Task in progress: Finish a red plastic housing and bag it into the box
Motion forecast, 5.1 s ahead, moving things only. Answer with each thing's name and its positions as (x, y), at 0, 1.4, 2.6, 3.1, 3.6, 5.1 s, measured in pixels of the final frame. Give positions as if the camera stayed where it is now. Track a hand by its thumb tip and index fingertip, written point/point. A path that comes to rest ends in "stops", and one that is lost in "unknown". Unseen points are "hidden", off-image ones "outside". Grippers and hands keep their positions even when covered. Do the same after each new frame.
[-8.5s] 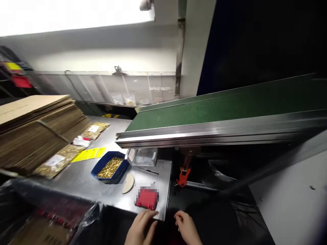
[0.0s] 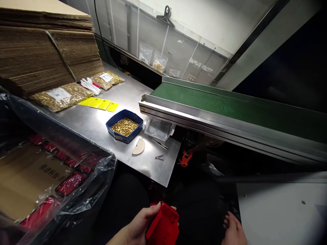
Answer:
red plastic housing with black trim: (163, 226) (160, 204) (167, 218) (166, 219) (165, 219) (163, 225)
left hand: (162, 202)/(176, 211) (157, 181)/(169, 194) (170, 203)/(173, 215) (168, 201)/(173, 214) (167, 199)/(174, 211) (157, 195)/(173, 203)

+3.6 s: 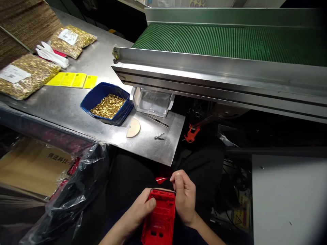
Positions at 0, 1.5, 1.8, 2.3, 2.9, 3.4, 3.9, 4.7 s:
red plastic housing with black trim: (159, 217) (159, 218) (159, 213) (150, 206) (153, 202) (153, 206) (154, 211) (163, 206)
small metal clippers: (159, 137) (159, 137) (159, 137) (158, 137) (172, 166) (156, 185) (158, 187) (177, 172)
left hand: (159, 199)/(171, 202) (153, 184)/(171, 193) (147, 180)/(164, 176) (141, 176)/(160, 175) (138, 174)/(157, 171) (140, 177)/(161, 173) (146, 177)/(164, 176) (150, 179)/(167, 178)
right hand: (177, 175)/(169, 184) (179, 178)/(171, 185) (187, 163)/(183, 164) (161, 139)/(159, 137) (169, 171)/(168, 165) (157, 190)/(151, 185) (161, 192)/(153, 187) (175, 180)/(173, 173)

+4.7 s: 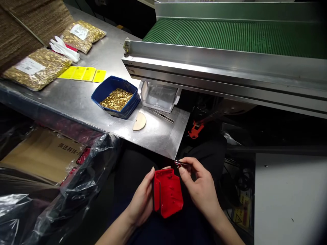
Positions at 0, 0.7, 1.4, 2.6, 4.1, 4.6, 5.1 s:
red plastic housing with black trim: (168, 193) (164, 209) (163, 206) (159, 137) (155, 183) (155, 169) (166, 166)
small metal clippers: (181, 164) (165, 181) (164, 179) (180, 141) (167, 134) stops
left hand: (155, 167)/(171, 168) (155, 173)/(175, 184) (157, 171)/(174, 181) (166, 143)/(159, 126) (149, 156)/(161, 161) (150, 152)/(162, 160) (156, 155)/(168, 162)
right hand: (180, 169)/(178, 163) (171, 190)/(165, 183) (171, 188)/(164, 180) (178, 143)/(179, 141) (154, 160)/(150, 159) (163, 176)/(159, 175) (176, 158)/(173, 173)

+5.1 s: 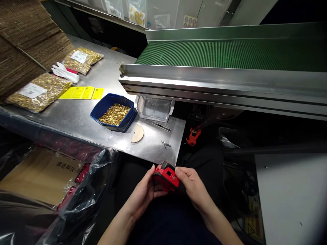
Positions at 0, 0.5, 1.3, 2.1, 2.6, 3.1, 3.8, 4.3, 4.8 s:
red plastic housing with black trim: (166, 177) (169, 173) (166, 180) (166, 177) (160, 180) (156, 187) (149, 201) (150, 187) (164, 172)
left hand: (156, 166)/(169, 172) (155, 171)/(161, 160) (166, 184)/(161, 162) (167, 181)/(160, 161) (146, 177)/(167, 170) unknown
right hand: (175, 168)/(174, 183) (178, 172)/(175, 185) (177, 180)/(174, 174) (177, 178)/(176, 175) (189, 165)/(189, 163) (187, 169)/(185, 167) (186, 172)/(181, 169) (184, 177)/(178, 175) (167, 178)/(166, 183)

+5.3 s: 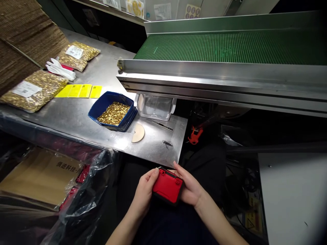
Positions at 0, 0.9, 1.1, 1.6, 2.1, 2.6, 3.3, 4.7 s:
red plastic housing with black trim: (168, 186) (142, 187) (136, 190) (139, 212) (152, 209) stops
beige half-round pad: (138, 133) (138, 133) (138, 133) (138, 142) (176, 210) (166, 217) (170, 206) (163, 207)
left hand: (160, 169)/(168, 170) (121, 175)/(142, 163) (118, 179)/(137, 167) (125, 191)/(141, 182) (146, 184)/(159, 182) (150, 185)/(162, 186) (150, 184)/(162, 187) (149, 184)/(161, 189)
right hand: (172, 162)/(163, 174) (155, 175)/(153, 175) (151, 148)/(149, 150) (143, 151)/(139, 141) (175, 219)/(176, 219) (171, 219)/(176, 216) (171, 218)/(171, 216) (165, 212)/(169, 209)

